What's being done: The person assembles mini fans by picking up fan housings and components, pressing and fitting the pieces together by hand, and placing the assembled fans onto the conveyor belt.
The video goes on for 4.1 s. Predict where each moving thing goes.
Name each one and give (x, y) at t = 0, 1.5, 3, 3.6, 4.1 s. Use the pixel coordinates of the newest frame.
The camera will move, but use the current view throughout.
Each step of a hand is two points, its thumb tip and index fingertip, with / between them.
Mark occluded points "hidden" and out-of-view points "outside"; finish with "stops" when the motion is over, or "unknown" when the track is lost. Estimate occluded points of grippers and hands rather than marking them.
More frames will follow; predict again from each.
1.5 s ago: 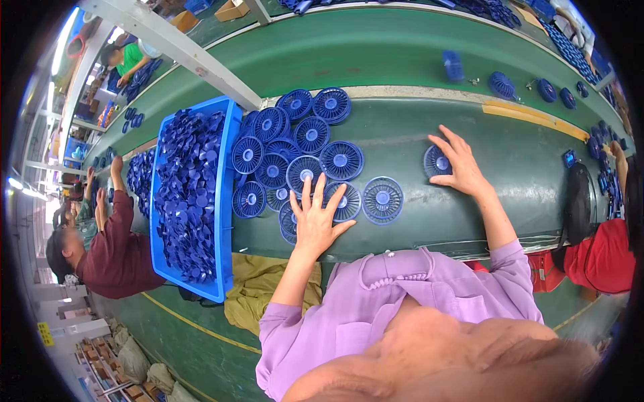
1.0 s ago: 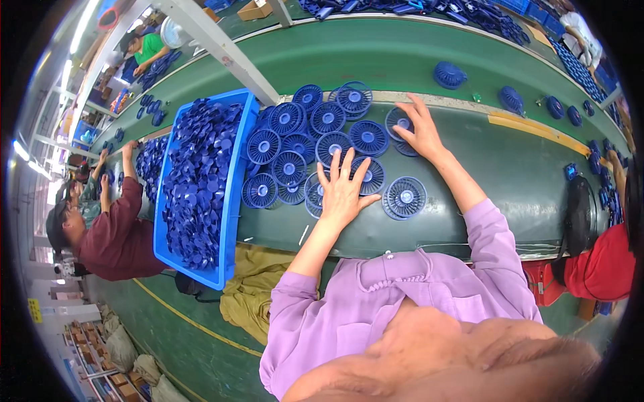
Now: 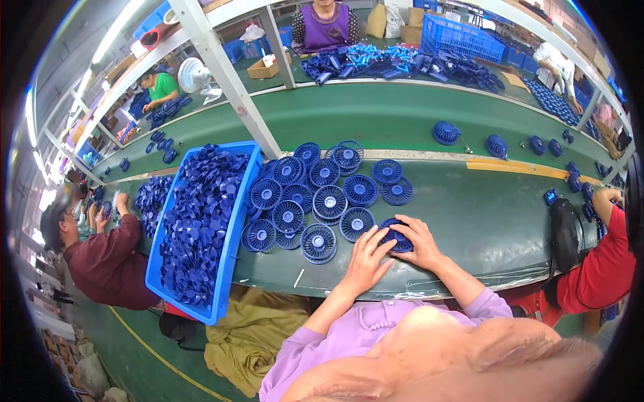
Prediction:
blue round fan grille: (396, 236) (391, 183) (383, 175) stops
left hand: (390, 261)/(394, 241) (437, 298)/(441, 298) unknown
right hand: (394, 255)/(393, 227) (373, 206)/(378, 180) (387, 213)/(389, 184) stops

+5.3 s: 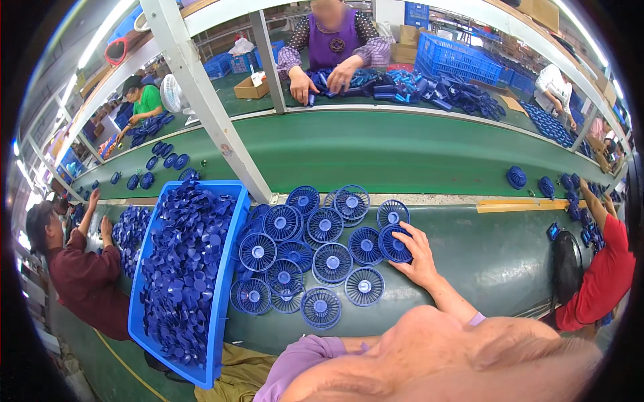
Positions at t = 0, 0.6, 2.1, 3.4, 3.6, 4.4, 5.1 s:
left hand: (455, 346)/(459, 343) (453, 347)/(459, 344) (458, 338)/(470, 342) (479, 354)/(495, 338) (472, 325)/(483, 312) (434, 367)/(439, 353) (394, 386)/(417, 376)

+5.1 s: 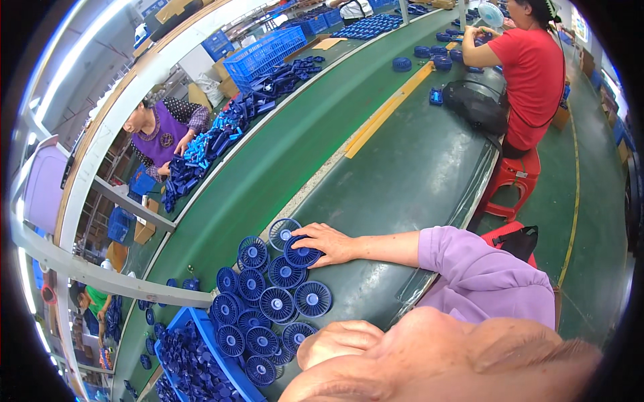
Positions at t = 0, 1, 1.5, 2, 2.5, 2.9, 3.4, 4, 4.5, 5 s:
left hand: (354, 370)/(373, 348) (359, 376)/(379, 350) (356, 378)/(372, 354) (348, 381)/(362, 356) (347, 383)/(359, 360) (347, 385)/(357, 362) (347, 385)/(355, 363) (348, 384)/(353, 363) (350, 381)/(354, 361) (358, 381)/(359, 360)

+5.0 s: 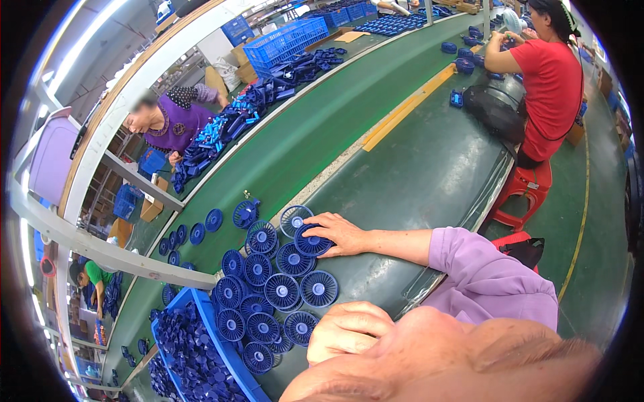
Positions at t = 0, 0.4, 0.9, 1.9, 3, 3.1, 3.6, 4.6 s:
blue round fan grille: (313, 239) (315, 237) (314, 210) (273, 180) (275, 177) (273, 205) (279, 227) hidden
blue fan housing with circuit board: (245, 213) (245, 213) (245, 213) (264, 187) (259, 213) (262, 232) (261, 245) (270, 237)
left hand: (361, 374)/(364, 353) (363, 387)/(354, 372) outside outside (238, 229)/(234, 213) (247, 220)/(256, 202) (256, 237)/(254, 224) (289, 229)/(269, 225)
right hand: (321, 258)/(305, 235) (323, 253)/(308, 232) (314, 219)/(308, 211) (276, 192)/(262, 170) (277, 189)/(257, 165) (284, 224)/(254, 190) (292, 250)/(258, 211) (278, 204)/(261, 229)

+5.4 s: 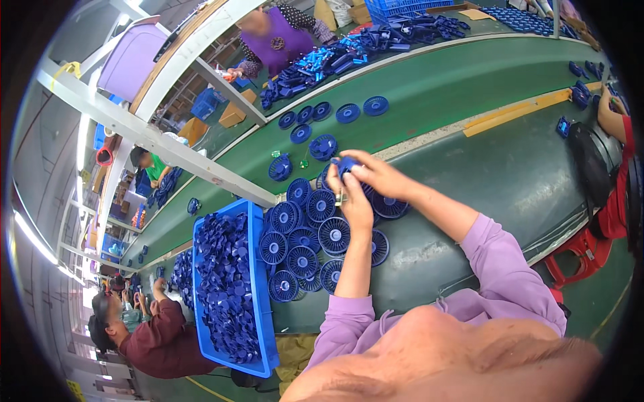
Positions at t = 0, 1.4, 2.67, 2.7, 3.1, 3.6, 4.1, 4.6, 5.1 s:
blue fan housing with circuit board: (347, 168) (474, 80) stops
blue fan housing with circuit board: (323, 148) (343, 146) (338, 148) (339, 144) (371, 84) (438, 75) stops
blue fan housing with circuit board: (280, 168) (280, 168) (280, 168) (280, 168) (280, 168) (336, 146) (342, 147) (348, 145) (351, 146)
blue round fan grille: (375, 106) (372, 110) (340, 158) (341, 156) hidden hidden hidden hidden hidden
blue round fan grille: (347, 113) (347, 113) (347, 113) (347, 113) (372, 107) (403, 101) hidden hidden hidden
stack of blue fan grilles: (304, 115) (304, 115) (304, 115) (304, 115) (304, 115) (304, 115) (356, 88) (346, 79) (348, 80)
left hand: (348, 175)/(336, 163) (336, 144)/(324, 144) (322, 147)/(323, 141) (325, 146)/(324, 139) (343, 141)/(334, 134) (344, 147)/(322, 132) (347, 145)/(329, 132) (353, 144)/(333, 129) (359, 149)/(338, 128)
right hand: (352, 171)/(341, 153) (372, 105)/(376, 103) (344, 159)/(333, 132) (345, 156)/(333, 131) (375, 95)/(380, 77) (394, 102)/(395, 83) (357, 96)/(360, 79) (347, 89)/(353, 74) (359, 87)/(358, 70)

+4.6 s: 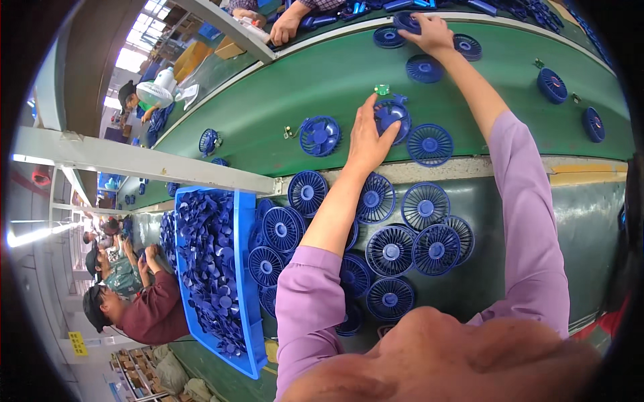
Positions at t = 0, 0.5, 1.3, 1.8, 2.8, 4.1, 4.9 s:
blue fan housing with circuit board: (391, 122) (393, 127) (419, 144) (423, 166) (427, 199) stops
blue fan housing with circuit board: (319, 136) (319, 136) (319, 136) (386, 139) (374, 273) (429, 305) (577, 174)
stack of blue fan grilles: (408, 23) (408, 26) (458, 60) (465, 151) (492, 285) (492, 285) (463, 282)
left hand: (399, 126)/(374, 94) (407, 135)/(381, 95) (392, 119)/(392, 110) (362, 116)/(356, 115) (339, 190)/(359, 170) (426, 242)/(416, 209) (404, 188)/(395, 183)
right hand: (401, 35)/(412, 16) (418, 36)/(421, 13) (447, 82)/(445, 45) (455, 166)/(440, 116) (510, 245)/(507, 222) (440, 253)/(438, 198) (470, 272)/(463, 240)

